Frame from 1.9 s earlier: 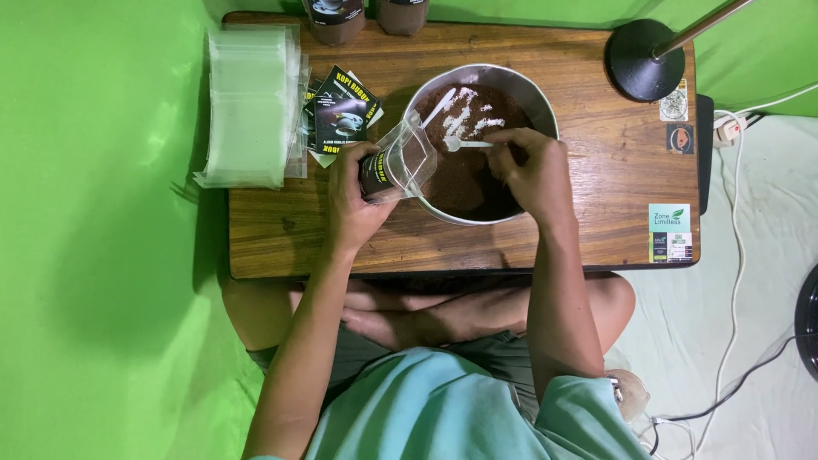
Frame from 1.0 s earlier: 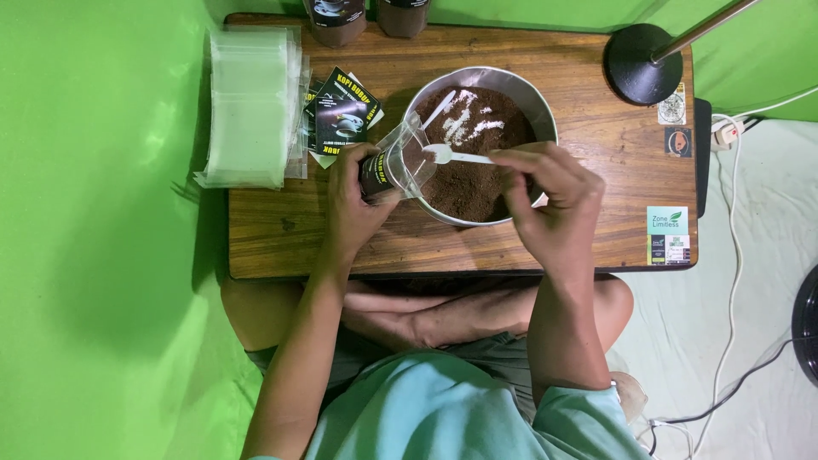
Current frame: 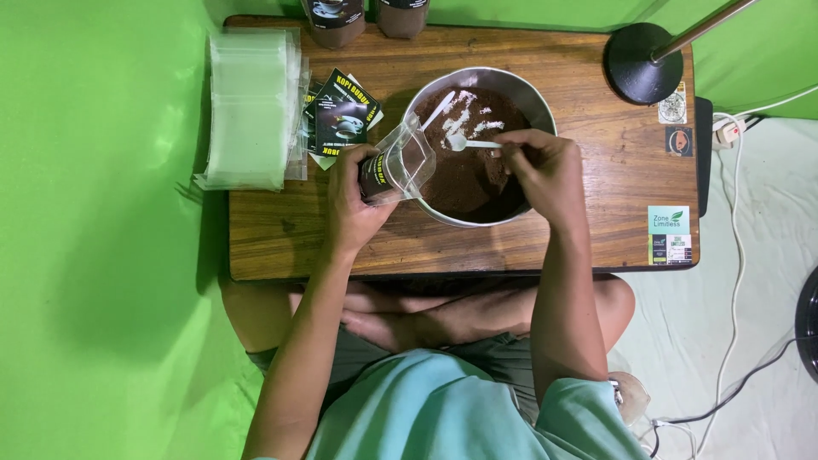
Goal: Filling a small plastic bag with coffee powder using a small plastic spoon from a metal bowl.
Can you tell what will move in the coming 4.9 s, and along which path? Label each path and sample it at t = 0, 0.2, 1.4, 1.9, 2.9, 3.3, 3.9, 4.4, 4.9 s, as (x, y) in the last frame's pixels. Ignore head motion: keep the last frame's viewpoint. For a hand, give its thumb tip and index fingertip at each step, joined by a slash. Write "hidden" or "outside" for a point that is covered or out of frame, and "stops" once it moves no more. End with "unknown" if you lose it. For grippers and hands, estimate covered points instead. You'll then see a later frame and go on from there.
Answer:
small white plastic spoon: (474, 143) (481, 143) (480, 134) (472, 147) (440, 161) (473, 138) (479, 140) (451, 164) (474, 144)
right hand: (510, 151)/(495, 140) (525, 150)/(514, 139) (533, 147)/(514, 138) (506, 155)/(491, 148) (501, 174)/(475, 165) (511, 149)/(496, 143) (515, 144)/(503, 135) (501, 169)/(486, 163) (521, 157)/(504, 150)

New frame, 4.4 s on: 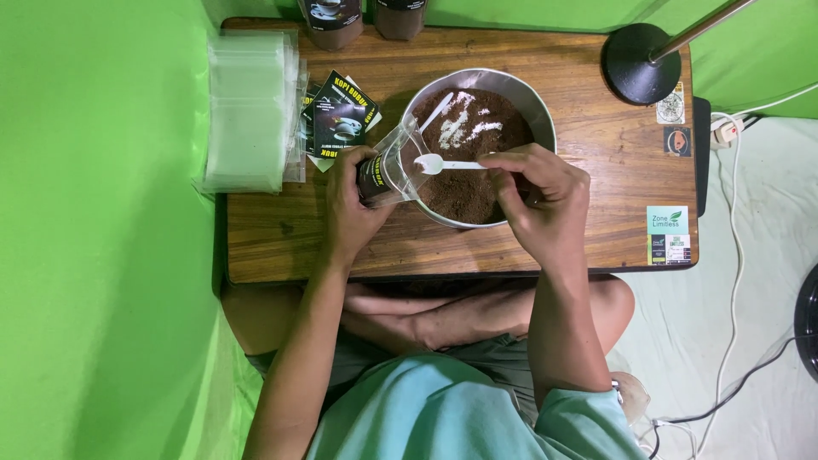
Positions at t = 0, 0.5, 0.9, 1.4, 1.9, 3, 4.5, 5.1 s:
clear plastic coffee pouch with black label: (390, 170) (394, 171) (386, 166) (389, 163) (389, 162) (388, 157) stops
small white plastic spoon: (450, 165) (472, 145) (485, 139) (461, 139) (463, 139) (439, 145) (447, 140) (475, 118)
left hand: (402, 183)/(377, 156) (403, 187)/(374, 144) (401, 189)/(370, 149) (403, 197)/(367, 133) stops
right hand: (500, 169)/(485, 164) (520, 157)/(503, 151) (512, 142)/(510, 135) (487, 138)/(477, 135) (488, 139)/(480, 137) (485, 152)/(463, 147) (489, 146)/(476, 140) (508, 133)/(495, 123)

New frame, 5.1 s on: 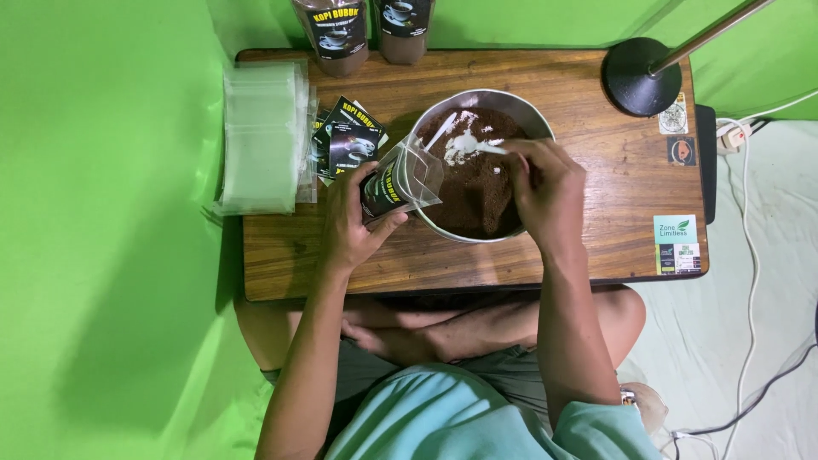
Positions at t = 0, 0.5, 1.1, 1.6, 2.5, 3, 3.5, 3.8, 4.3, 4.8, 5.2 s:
small white plastic spoon: (482, 147) (480, 158) (453, 172) (481, 149) (490, 157) (455, 168) (453, 177) (442, 169) (480, 133) (464, 168) (488, 158)
right hand: (515, 160)/(502, 152) (511, 165)/(497, 159) (495, 183)/(476, 175) (520, 163)/(503, 156) (527, 160)/(515, 156) (498, 176)/(476, 169) (513, 172)/(481, 180) (489, 165)/(477, 171) (533, 136)/(510, 134) (489, 170)/(477, 167) (523, 159)/(507, 156)

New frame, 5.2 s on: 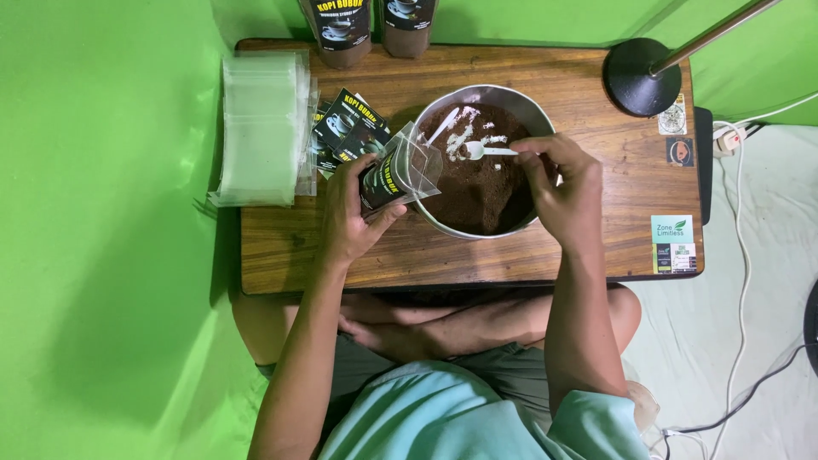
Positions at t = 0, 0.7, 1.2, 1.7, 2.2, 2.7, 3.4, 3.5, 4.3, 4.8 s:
small white plastic spoon: (489, 151) (453, 164) (446, 161) (481, 154) (486, 155) (449, 155) (464, 161) (470, 158) (450, 159) (479, 138)
right hand: (525, 152)/(510, 149) (500, 173)/(478, 164) (501, 170)/(475, 167) (512, 162)/(497, 155) (521, 161)/(510, 153) (499, 168)/(475, 158) (494, 165)/(479, 160) (497, 166)/(482, 157) (497, 170)/(476, 160) (518, 151)/(499, 142)

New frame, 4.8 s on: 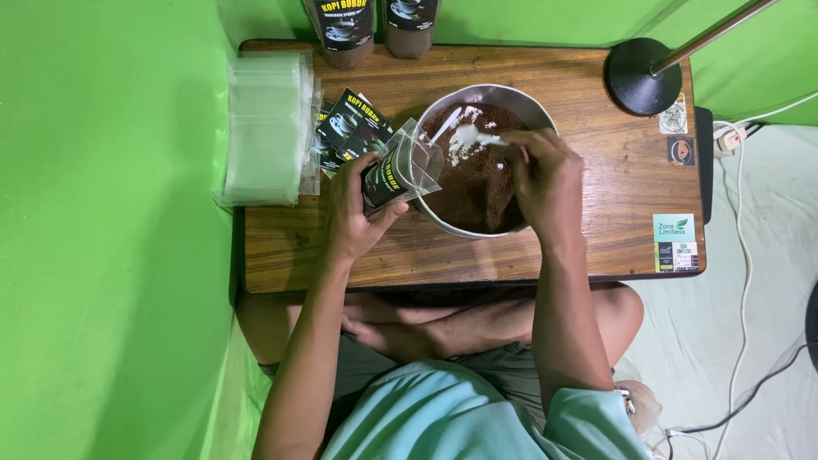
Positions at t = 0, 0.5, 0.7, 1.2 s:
small white plastic spoon: (482, 138) (481, 153) (495, 145) (458, 148)
right hand: (521, 151)/(502, 142) (513, 160)/(497, 151) (531, 150)/(516, 142) (511, 160)/(485, 151)

